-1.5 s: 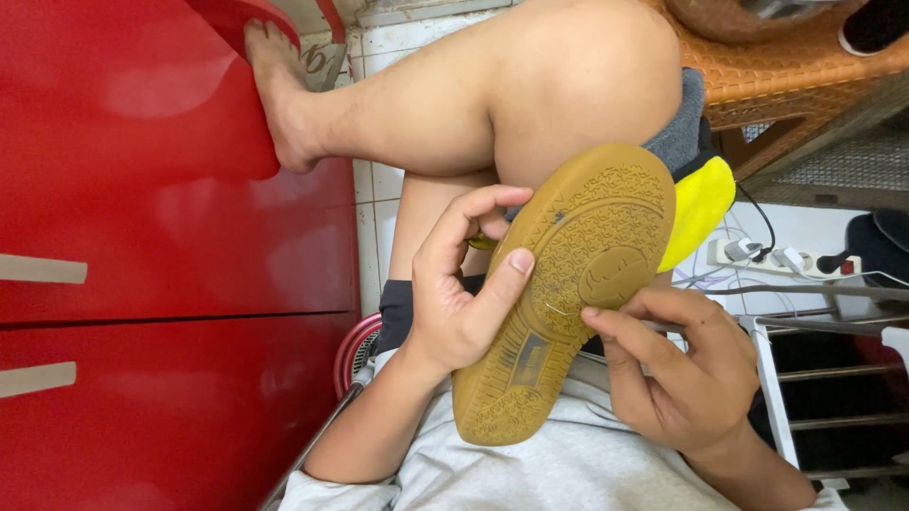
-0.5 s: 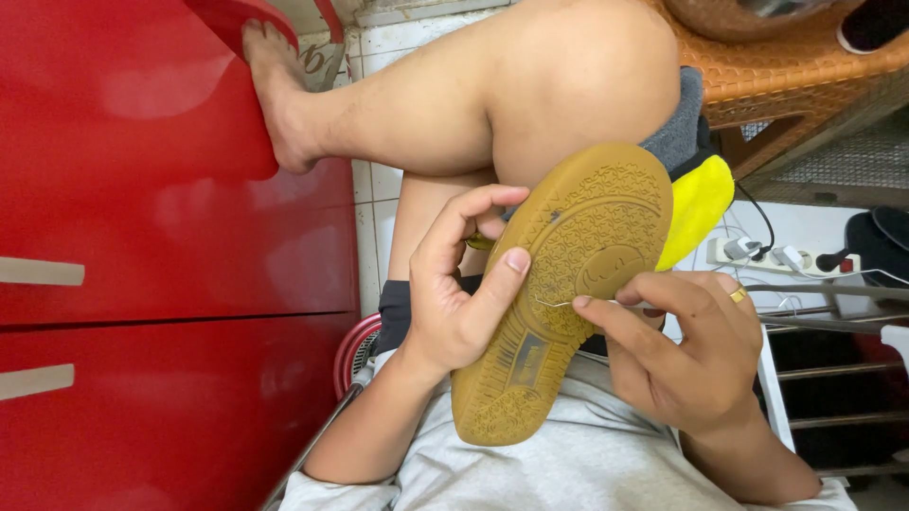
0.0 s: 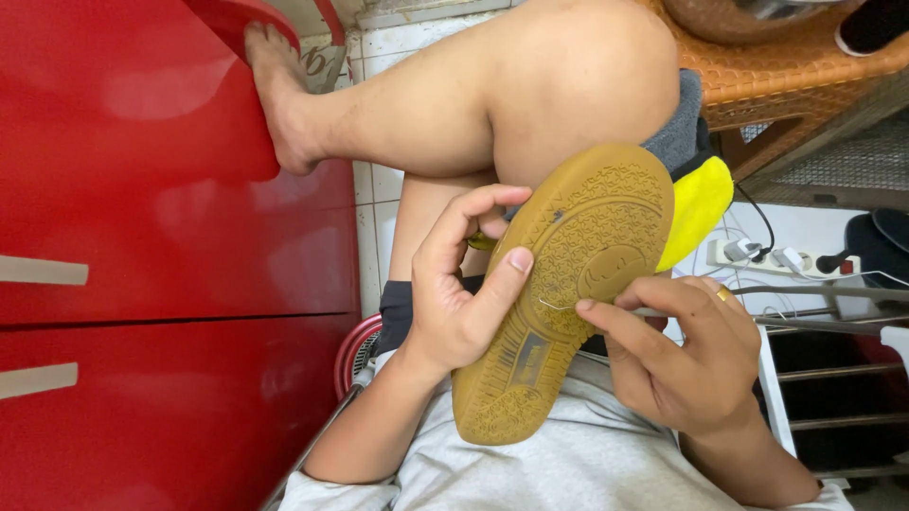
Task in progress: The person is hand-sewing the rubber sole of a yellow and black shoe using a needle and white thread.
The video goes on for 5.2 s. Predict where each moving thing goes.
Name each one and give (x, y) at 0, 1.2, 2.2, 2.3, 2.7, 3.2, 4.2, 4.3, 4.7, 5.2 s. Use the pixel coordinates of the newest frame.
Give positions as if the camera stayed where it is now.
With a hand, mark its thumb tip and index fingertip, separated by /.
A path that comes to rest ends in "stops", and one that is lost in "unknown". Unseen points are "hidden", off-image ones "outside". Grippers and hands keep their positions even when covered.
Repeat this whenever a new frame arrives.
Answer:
thin metal needle: (557, 307) (558, 307) (692, 219) (680, 208) (611, 292) (578, 296) (585, 290) (577, 291) stops
right hand: (625, 303)/(583, 307) (626, 301)/(583, 307) (716, 242)/(710, 234) (710, 229)/(700, 219) (658, 299)/(649, 294) (629, 303)/(610, 300) (632, 297)/(618, 295) (625, 298)/(610, 296) stops

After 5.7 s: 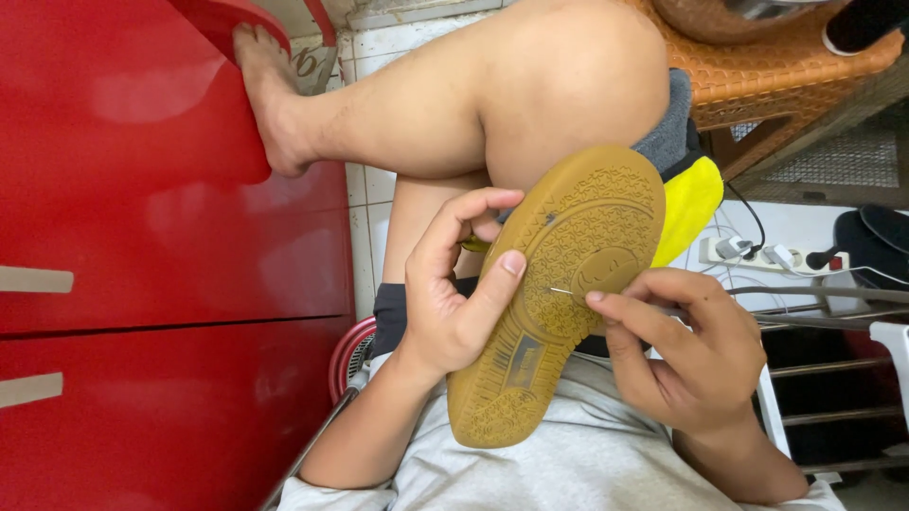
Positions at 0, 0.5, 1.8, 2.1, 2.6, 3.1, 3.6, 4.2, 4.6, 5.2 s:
thin metal needle: (567, 292) (581, 308) (566, 294) (564, 293) (572, 291) (587, 291) (697, 210) (578, 260) stops
right hand: (614, 297)/(600, 296) (624, 313)/(618, 307) (616, 304)/(597, 299) (616, 302)/(595, 299) (619, 308)/(605, 300) (633, 300)/(626, 293) (712, 244)/(708, 227) (621, 282)/(609, 271) stops

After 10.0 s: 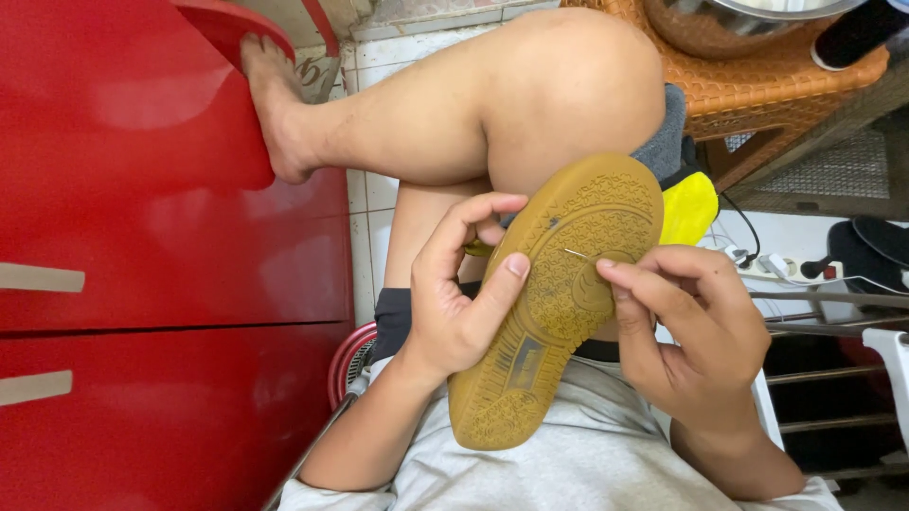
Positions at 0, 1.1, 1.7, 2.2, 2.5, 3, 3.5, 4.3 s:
shoe with tan rubber sole: (555, 298) (554, 299) (559, 299) (563, 299) (571, 303) (579, 305) (570, 298) (569, 294)
thin metal needle: (579, 254) (710, 209) (668, 248) (599, 300) (591, 312) (596, 314) (591, 312) (594, 305)
left hand: (519, 258)/(517, 205) (517, 257)/(515, 206) (518, 257)/(516, 205) (526, 260)/(525, 206) (535, 263)/(536, 208) (545, 262)/(546, 208) (535, 252)/(535, 202) (534, 248)/(535, 198)
right hand: (623, 278)/(610, 266) (716, 250)/(720, 232) (685, 270)/(681, 259) (636, 309)/(633, 304) (637, 319)/(626, 316) (647, 320)/(630, 321) (640, 318)/(622, 317) (649, 313)/(625, 310)

